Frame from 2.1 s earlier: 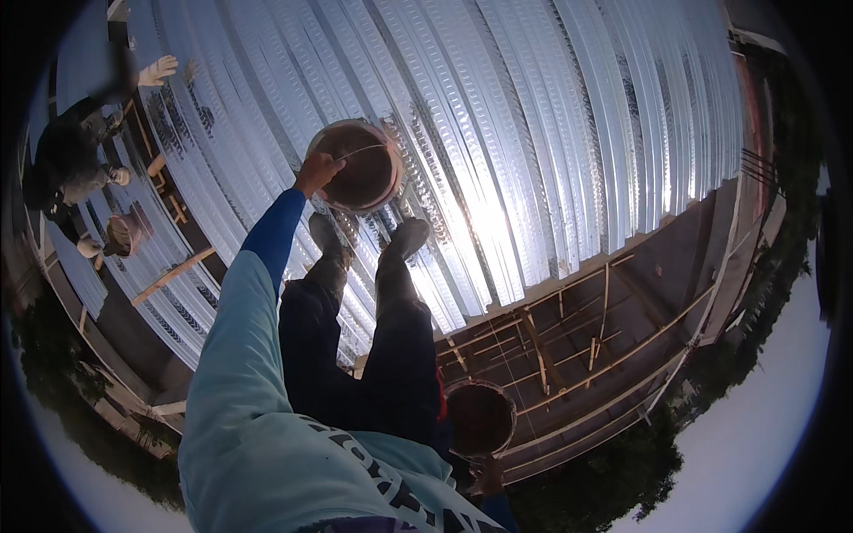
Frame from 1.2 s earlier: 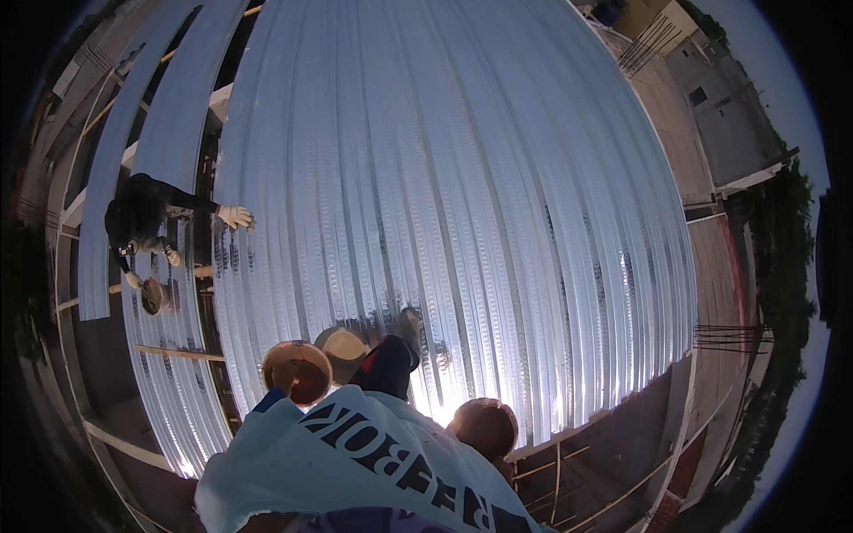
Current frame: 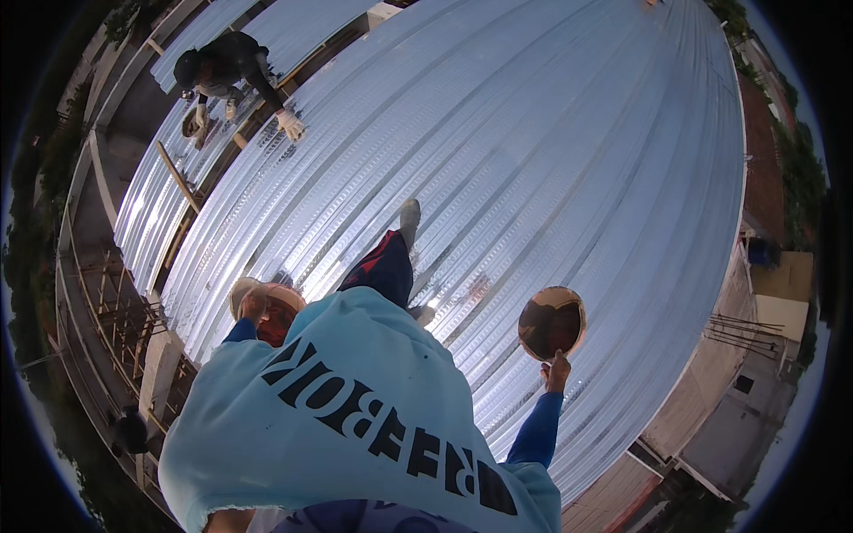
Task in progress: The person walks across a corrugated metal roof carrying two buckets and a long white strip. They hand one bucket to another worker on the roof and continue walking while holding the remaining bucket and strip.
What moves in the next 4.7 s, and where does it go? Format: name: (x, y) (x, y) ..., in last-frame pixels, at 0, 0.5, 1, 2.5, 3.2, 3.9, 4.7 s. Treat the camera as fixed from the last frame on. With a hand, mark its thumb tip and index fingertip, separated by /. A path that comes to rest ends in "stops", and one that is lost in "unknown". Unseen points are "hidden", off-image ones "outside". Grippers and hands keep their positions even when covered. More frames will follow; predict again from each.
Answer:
pink cement-stained bucket: (273, 313) (357, 174) (434, 45) outside outside outside outside
brownish cement-stained bucket: (552, 324) (525, 312) (562, 228) (645, 95) (669, 38) (653, 17) outside
left hand: (263, 301)/(266, 308) (349, 157)/(353, 166) (430, 51)/(428, 56) outside outside outside outside
right hand: (559, 351)/(550, 356) (530, 333)/(521, 340) (569, 242)/(562, 250) (651, 98)/(648, 102) (679, 43)/(677, 46) (661, 19)/(660, 22) outside

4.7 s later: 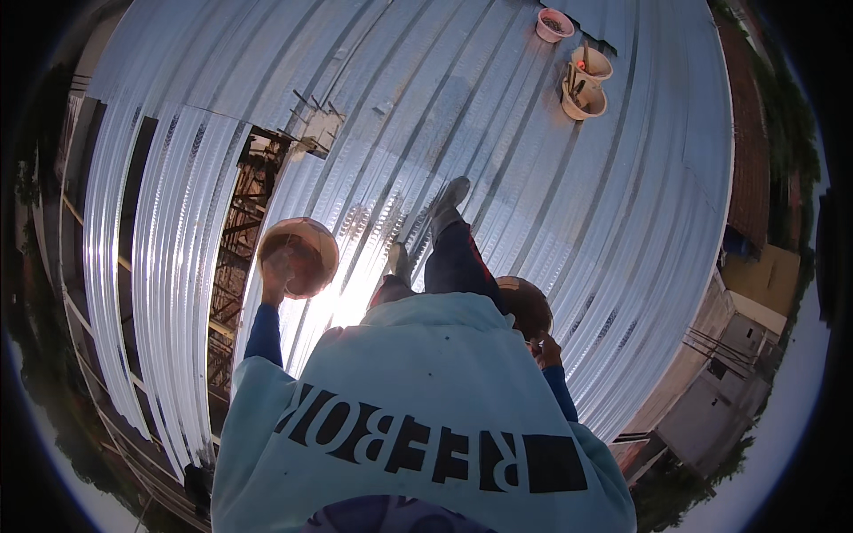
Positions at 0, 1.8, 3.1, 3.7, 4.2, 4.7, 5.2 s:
pink cement-stained bucket: (299, 257) outside outside outside hidden hidden hidden
brownish cement-stained bucket: (521, 309) outside outside outside outside outside outside
left hand: (285, 256)/(292, 252) outside outside outside unknown
right hand: (542, 331)/(539, 333) outside outside outside outside outside outside

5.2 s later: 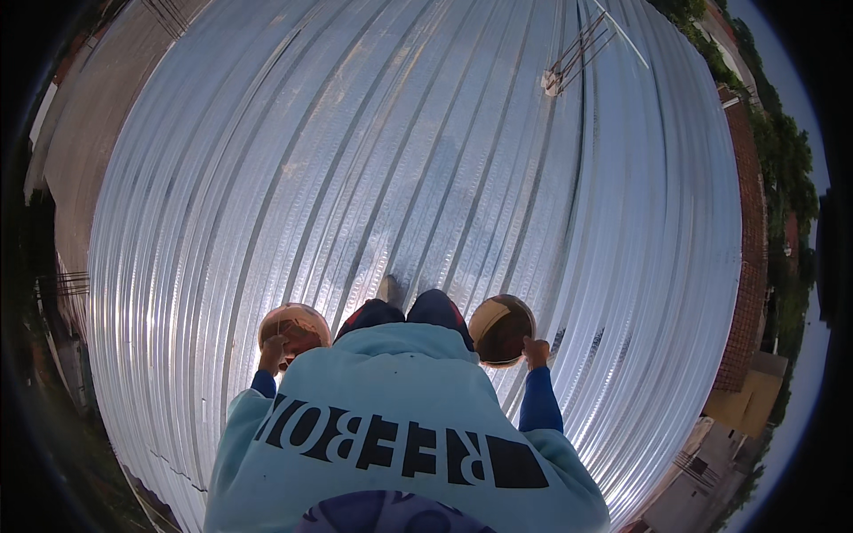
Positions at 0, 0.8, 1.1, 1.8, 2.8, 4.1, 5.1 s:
pink cement-stained bucket: (295, 334) (327, 164) (344, 92) outside outside outside outside
brownish cement-stained bucket: (503, 330) (527, 110) (543, 55) (538, 54) outside outside outside
left hand: (287, 336)/(292, 338) (303, 168)/(305, 170) (335, 94)/(337, 96) outside outside outside outside
right hand: (524, 339)/(527, 349) (544, 117)/(549, 130) (561, 58)/(558, 69) (543, 54)/(540, 58) outside outside outside

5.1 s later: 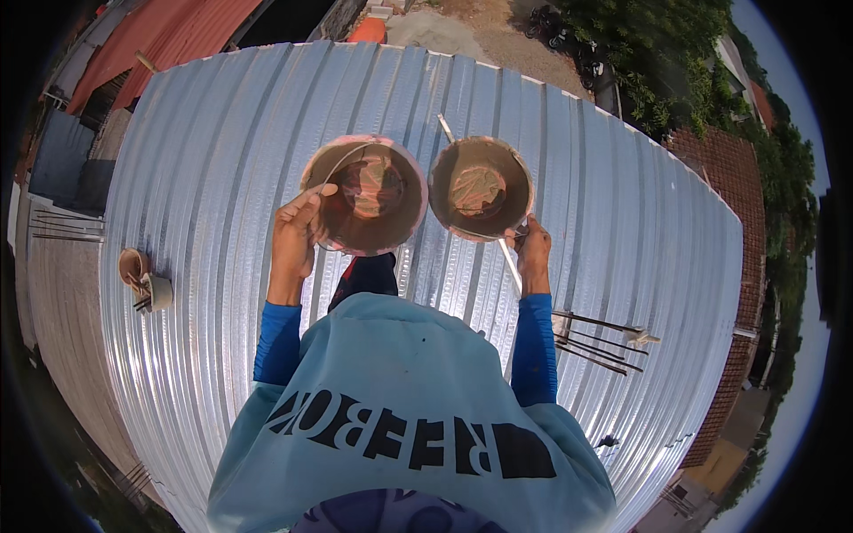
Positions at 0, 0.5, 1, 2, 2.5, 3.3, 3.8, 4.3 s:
pink cement-stained bucket: (364, 195) (431, 29) outside outside (498, 48) (512, 23) outside hidden
brownish cement-stained bucket: (481, 189) (463, 108) (447, 51) outside (499, 50) (513, 25) outside hidden
left hand: (314, 193)/(331, 186) (376, 15)/(393, 24) outside outside (404, 8)/(401, 14) (408, 15)/(408, 21) (394, 31)/(392, 37) (398, 25)/(400, 29)
right hand: (530, 214)/(518, 216) (480, 125)/(467, 125) (497, 67)/(493, 69) outside/(457, 2) (513, 53)/(520, 64) (525, 26)/(525, 33) outside (546, 70)/(550, 75)

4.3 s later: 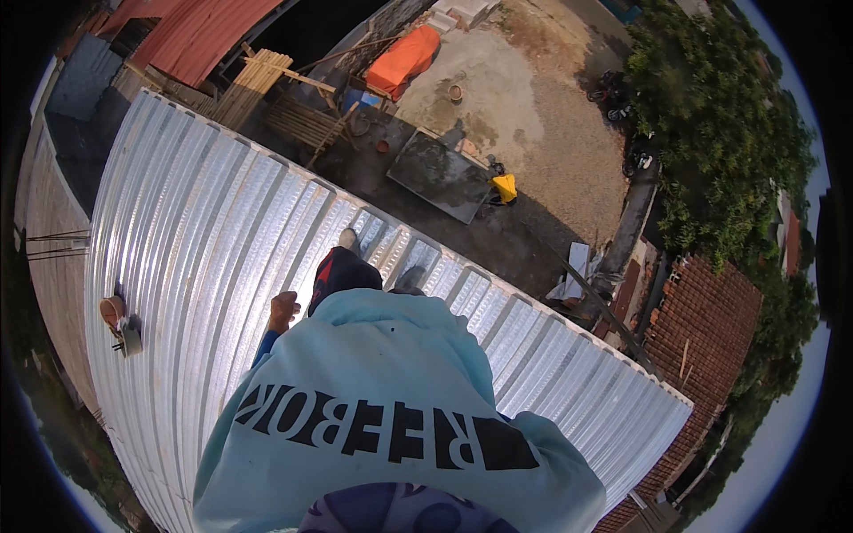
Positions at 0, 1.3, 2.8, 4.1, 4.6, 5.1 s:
left hand: (293, 296)/(294, 302) (296, 313)/(299, 316) (299, 327)/(301, 331) (303, 318)/(304, 324) (307, 318)/(311, 314) (305, 318)/(308, 315)
right hand: (468, 377)/(470, 381) (461, 321)/(465, 319) (459, 317)/(459, 321) (457, 330)/(458, 332) (461, 327)/(464, 330) (457, 323)/(460, 321)

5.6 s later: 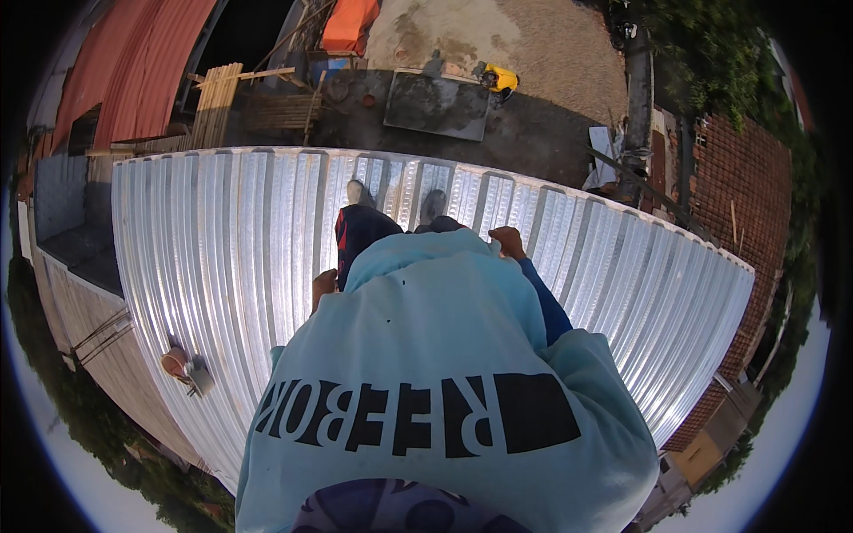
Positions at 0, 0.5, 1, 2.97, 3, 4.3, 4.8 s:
left hand: (337, 278)/(336, 276) (342, 271)/(340, 268) (332, 269)/(332, 267) (348, 273)/(349, 271) (348, 273)/(348, 270) (345, 267)/(346, 263) (348, 258)/(348, 254)
right hand: (492, 244)/(492, 237) (491, 236)/(495, 236) (482, 233)/(484, 234) (490, 242)/(493, 236) (489, 240)/(492, 236) (487, 226)/(489, 225) (485, 225)/(487, 225)

